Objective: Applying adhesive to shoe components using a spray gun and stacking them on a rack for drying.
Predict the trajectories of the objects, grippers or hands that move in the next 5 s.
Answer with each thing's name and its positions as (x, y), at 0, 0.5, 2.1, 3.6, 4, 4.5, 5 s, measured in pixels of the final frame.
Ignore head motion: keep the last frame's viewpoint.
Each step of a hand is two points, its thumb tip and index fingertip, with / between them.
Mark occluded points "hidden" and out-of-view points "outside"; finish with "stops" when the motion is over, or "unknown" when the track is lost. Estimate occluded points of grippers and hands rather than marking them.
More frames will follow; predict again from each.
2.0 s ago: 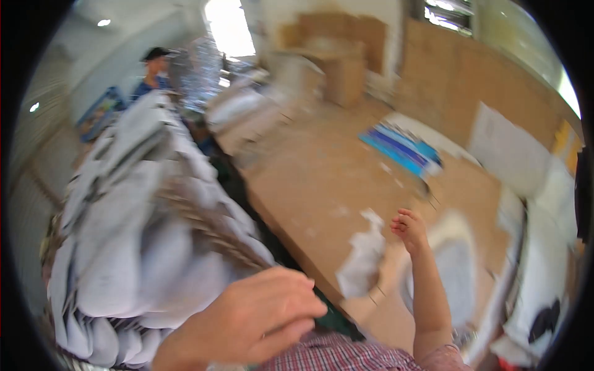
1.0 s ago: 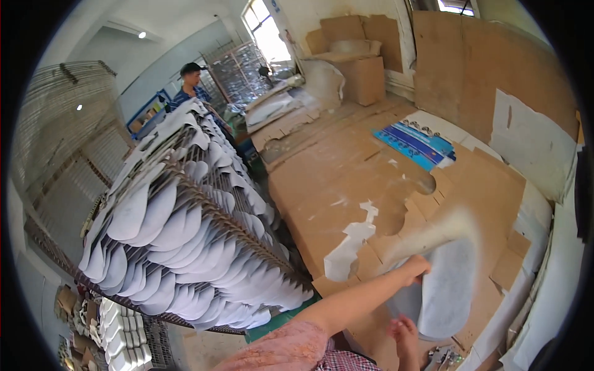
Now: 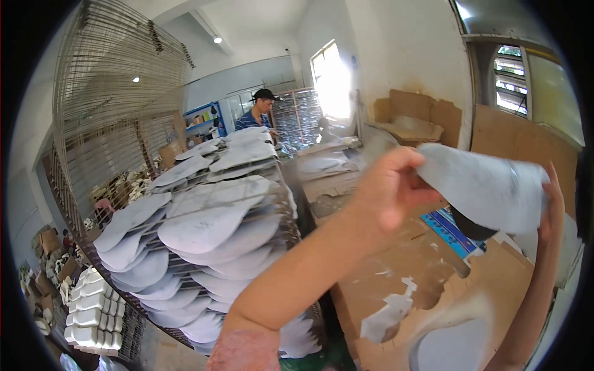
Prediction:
grey pear-shaped fabric piece: (483, 190) (199, 123) hidden hidden hidden hidden hidden
left hand: (420, 157)/(429, 156) (145, 132)/(149, 132) (252, 262)/(247, 246) (374, 292)/(376, 291) (378, 298)/(380, 297) (386, 304)/(389, 303) (404, 347)/(407, 347)
right hand: (545, 185)/(544, 165) (277, 89)/(293, 68) outside unknown

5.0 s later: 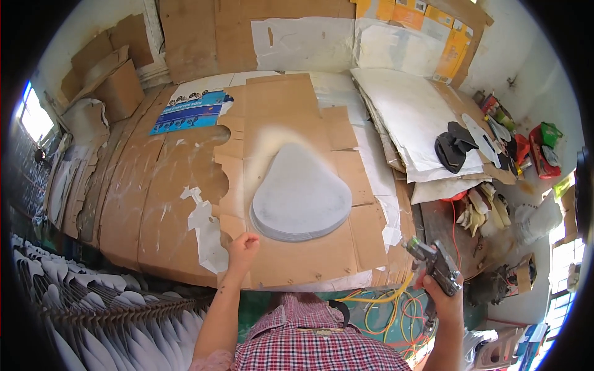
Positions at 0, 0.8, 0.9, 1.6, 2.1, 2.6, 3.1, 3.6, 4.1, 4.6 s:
metal spray gun: (438, 266) (434, 281) (444, 276) (434, 273) (432, 275) (449, 279) (417, 296) (441, 303) (423, 300) (444, 291)
grey pear-shaped fabric piece: (300, 192) (302, 193) (302, 192) (302, 191) (345, 143) (249, 90) (155, 243) (159, 262) (165, 273) (161, 274)
left hand: (255, 243)/(256, 239) (254, 217)/(252, 211) (255, 215)/(252, 212) (258, 211)/(256, 208) (326, 113)/(323, 105) (169, 79)/(178, 67) (110, 218)/(112, 204) (113, 242)/(119, 228) (113, 255)/(122, 241) (115, 261)/(123, 245)
right hand: (424, 281)/(431, 251) (431, 291)/(434, 260) (433, 295)/(437, 266) (426, 293)/(426, 264) (426, 288)/(426, 262) (437, 296)/(440, 268) (406, 317)/(412, 280) (427, 315)/(437, 287) (410, 318)/(420, 286) (432, 306)/(438, 273)

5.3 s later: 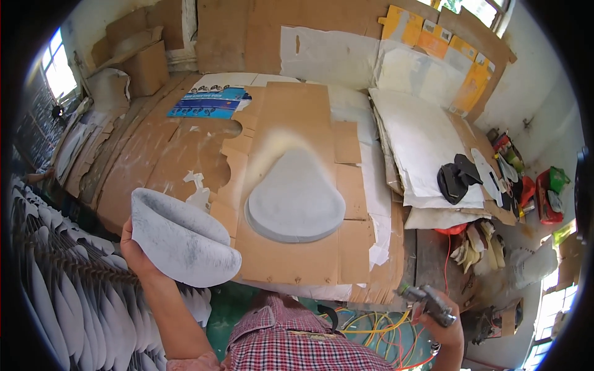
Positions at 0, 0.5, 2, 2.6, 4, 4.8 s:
metal spray gun: (431, 303) (421, 258) hidden hidden (354, 226) (354, 226)
grey pear-shaped fabric piece: (295, 196) (295, 196) (295, 196) hidden (300, 186) (279, 74)
right hand: (422, 316)/(427, 286) (409, 268)/(412, 245) unknown

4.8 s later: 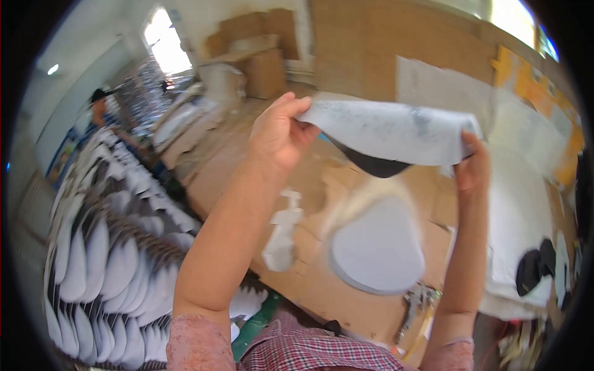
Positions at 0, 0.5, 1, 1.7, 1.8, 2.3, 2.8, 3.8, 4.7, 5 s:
metal spray gun: (418, 302) (418, 302) (418, 302) (418, 302) (418, 302) (420, 293) (424, 352) outside outside outside
grey pear-shaped fabric piece: (392, 134) (29, 138) hidden hidden hidden hidden hidden hidden hidden hidden
left hand: (308, 102)/(300, 94) (21, 168)/(26, 154) unknown

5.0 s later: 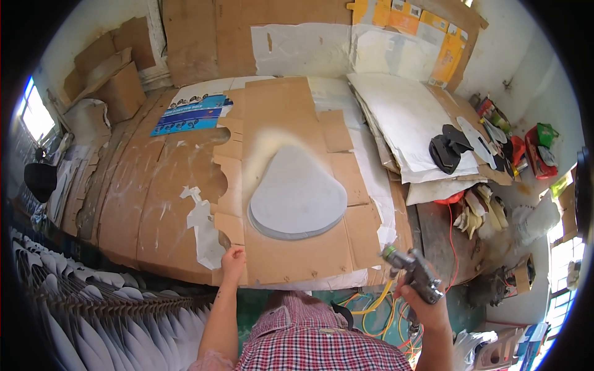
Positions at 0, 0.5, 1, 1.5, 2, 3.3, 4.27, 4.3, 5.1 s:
metal spray gun: (415, 272) (436, 267) (428, 277) (444, 254) (433, 258) (416, 270) (437, 274) (437, 275) (433, 291)
grey pear-shaped fabric piece: (297, 192) (297, 192) (298, 191) (301, 190) (311, 182) (165, 229) (173, 248) (173, 249) (188, 249)
left hand: (242, 253)/(242, 249) (248, 236)/(248, 232) (259, 221)/(255, 216) (259, 218)/(258, 214) (286, 186)/(280, 178) (108, 226)/(113, 212) (123, 237)/(130, 223) (124, 238)/(132, 223) (137, 236)/(146, 224)
right hand: (402, 293)/(408, 261) (423, 289)/(427, 257) (423, 294)/(424, 263) (434, 274)/(437, 246) (428, 274)/(429, 248) (405, 289)/(410, 257) (419, 288)/(428, 258) (421, 291)/(429, 260) (421, 311)/(427, 278)

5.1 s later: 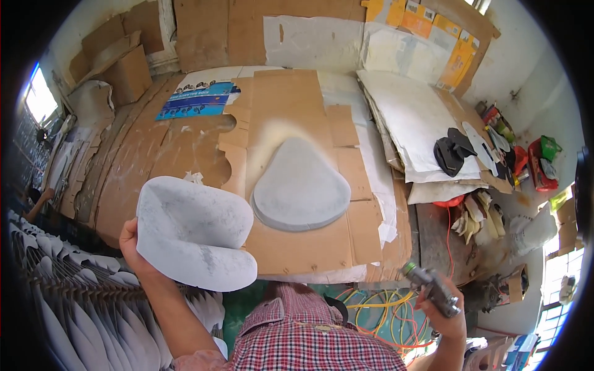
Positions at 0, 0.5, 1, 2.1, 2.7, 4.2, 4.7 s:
metal spray gun: (433, 288) (438, 263) (355, 228) stops
grey pear-shaped fabric piece: (195, 233) (209, 229) (225, 187) (80, 193) hidden hidden hidden
grey pear-shaped fabric piece: (301, 184) (301, 184) (301, 184) (301, 184) hidden (295, 184) (310, 154)
left hand: (138, 220)/(148, 208) (151, 210)/(163, 198) (163, 164)/(178, 147) unknown
right hand: (422, 308)/(428, 276) (424, 275)/(429, 250) (328, 222)/(330, 210) (165, 80)/(152, 74) unknown

